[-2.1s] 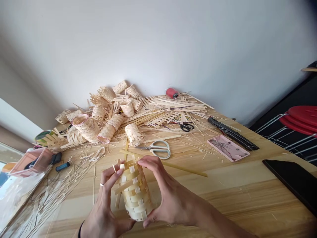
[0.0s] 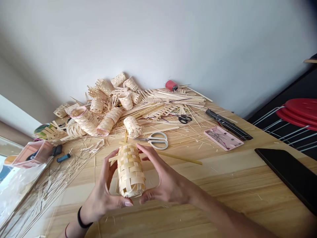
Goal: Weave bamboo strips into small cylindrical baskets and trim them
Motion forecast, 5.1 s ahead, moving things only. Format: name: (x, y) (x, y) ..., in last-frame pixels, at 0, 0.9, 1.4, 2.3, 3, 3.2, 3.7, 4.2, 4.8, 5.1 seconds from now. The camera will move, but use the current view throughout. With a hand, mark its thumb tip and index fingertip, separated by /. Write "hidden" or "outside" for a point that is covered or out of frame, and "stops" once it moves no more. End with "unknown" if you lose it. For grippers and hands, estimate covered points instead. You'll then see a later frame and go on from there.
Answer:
unfinished woven bamboo basket: (130, 171) (129, 169) (128, 171) (127, 173) (124, 174) (126, 172) (126, 172) (125, 167) (126, 177) (127, 178)
left hand: (130, 203)/(117, 151) (128, 184)/(118, 150) (127, 189)/(114, 153) (121, 188)/(116, 156) (103, 168)/(113, 162) (108, 168)/(114, 160) (102, 173)/(114, 159) (112, 168)/(111, 161) (115, 167)/(115, 172) (116, 167)/(119, 170)
right hand: (136, 210)/(135, 144) (135, 192)/(135, 153) (134, 202)/(136, 148) (139, 184)/(132, 165) (145, 177)/(129, 171) (145, 174)/(128, 175) (148, 174)/(129, 180) (144, 172)/(137, 149) (141, 174)/(132, 164) (144, 172)/(132, 166)

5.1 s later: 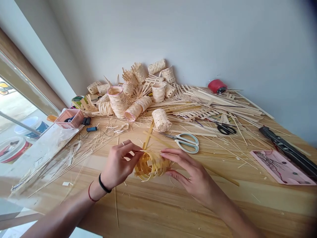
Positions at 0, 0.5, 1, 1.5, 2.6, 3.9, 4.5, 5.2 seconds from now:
unfinished woven bamboo basket: (151, 165) (155, 165) (156, 161) (158, 158) (160, 159) (156, 171) (151, 157) (151, 157)
left hand: (143, 152)/(144, 155) (143, 156)/(146, 160) (144, 153)/(147, 156) (144, 158)/(149, 158) (150, 163)/(155, 166) (145, 183)/(156, 146) (150, 167)/(151, 143) (152, 166)/(155, 149)
right hand: (168, 166)/(160, 156) (160, 174)/(158, 151) (161, 169)/(158, 152) (164, 170)/(161, 163) (162, 174)/(163, 141) (161, 194)/(159, 144) (165, 172)/(163, 163) (168, 165)/(166, 175)

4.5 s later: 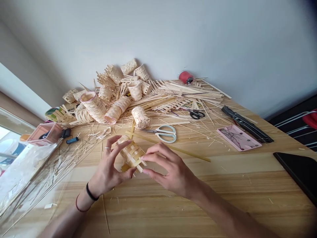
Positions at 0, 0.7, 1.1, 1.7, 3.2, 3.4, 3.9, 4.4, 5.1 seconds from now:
unfinished woven bamboo basket: (131, 156) (132, 156) (131, 157) (129, 157) (131, 151) (132, 150) (131, 153) (130, 147) (128, 147)
left hand: (134, 166)/(131, 143) (135, 164)/(136, 148) (136, 164)/(137, 151) (136, 164)/(136, 149) (137, 162)/(140, 153) (136, 162)/(140, 157) (137, 162)/(121, 132) (135, 159)/(115, 131) (140, 162)/(135, 149)
right hand: (145, 167)/(141, 159) (147, 160)/(146, 170) (144, 163)/(142, 171) (144, 165)/(139, 169) (143, 157)/(145, 155) (143, 157)/(145, 161) (142, 162)/(145, 165) (143, 158)/(146, 165) (141, 160)/(144, 167)

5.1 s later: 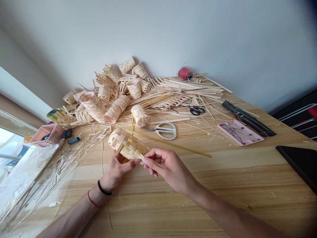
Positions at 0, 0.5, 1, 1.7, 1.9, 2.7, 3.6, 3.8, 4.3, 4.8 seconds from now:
unfinished woven bamboo basket: (128, 145) (127, 146) (129, 147) (128, 148) (132, 150) (134, 152) (135, 154) stops
left hand: (140, 159)/(135, 147) (140, 160)/(135, 146) (141, 159)/(134, 142) (137, 159)/(136, 145) (128, 155)/(124, 134) (134, 160)/(125, 138) (133, 162)/(127, 143) (133, 161)/(127, 143) (135, 163)/(127, 145) (132, 164)/(126, 145)
right hand: (141, 158)/(144, 164) (139, 161)/(144, 165) (142, 158)/(144, 166) (136, 169)/(139, 139) (141, 163)/(139, 139) (143, 163)/(143, 143) (146, 159)/(144, 142) (148, 158)/(144, 143) (149, 153)/(144, 139) (146, 165)/(145, 143)

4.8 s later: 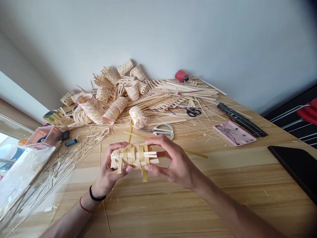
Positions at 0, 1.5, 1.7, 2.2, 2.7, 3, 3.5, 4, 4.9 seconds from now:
unfinished woven bamboo basket: (133, 157) (134, 158) (134, 158) (135, 158) (144, 153) (141, 162) (141, 162) (140, 159) (136, 160)
left hand: (130, 166)/(124, 147) (121, 148)/(134, 148) (122, 150)/(132, 146) (119, 147)/(133, 147) (116, 146)/(127, 147) (138, 186)/(133, 149) (139, 181)/(136, 149) (134, 173)/(131, 149) (143, 188)/(126, 140)
right hand: (144, 167)/(143, 145) (143, 172)/(139, 144) (140, 173)/(141, 145) (138, 181)/(139, 141) (141, 172)/(144, 137) (136, 183)/(139, 146) (135, 184)/(138, 150) (139, 178)/(139, 146) (141, 190)/(140, 136)

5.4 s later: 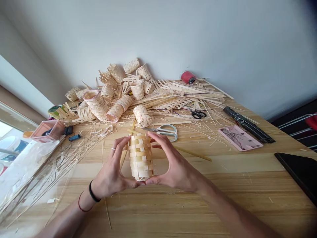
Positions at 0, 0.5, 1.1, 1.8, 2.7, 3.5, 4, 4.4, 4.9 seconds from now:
unfinished woven bamboo basket: (141, 157) (141, 159) (140, 157) (135, 149) (138, 151) (134, 152) (123, 136) (126, 137) (123, 148)
white-handled scissors: (162, 132) (162, 132) (162, 132) (162, 132) (162, 130) (163, 138) (169, 138) (167, 144) (160, 149)
left hand: (143, 182)/(132, 137) (139, 176)/(135, 140) (143, 181)/(131, 136) (138, 164)/(137, 141) (126, 157)/(130, 145) (113, 154)/(122, 138) (105, 140)/(115, 136) (120, 149)/(113, 132) (110, 149)/(111, 130)
right hand: (143, 185)/(146, 132) (143, 180)/(144, 139) (145, 180)/(146, 134) (143, 170)/(145, 137) (167, 138)/(161, 130) (170, 142)/(166, 137) (162, 139)/(165, 137) (160, 146)/(163, 145) (156, 154)/(160, 146)

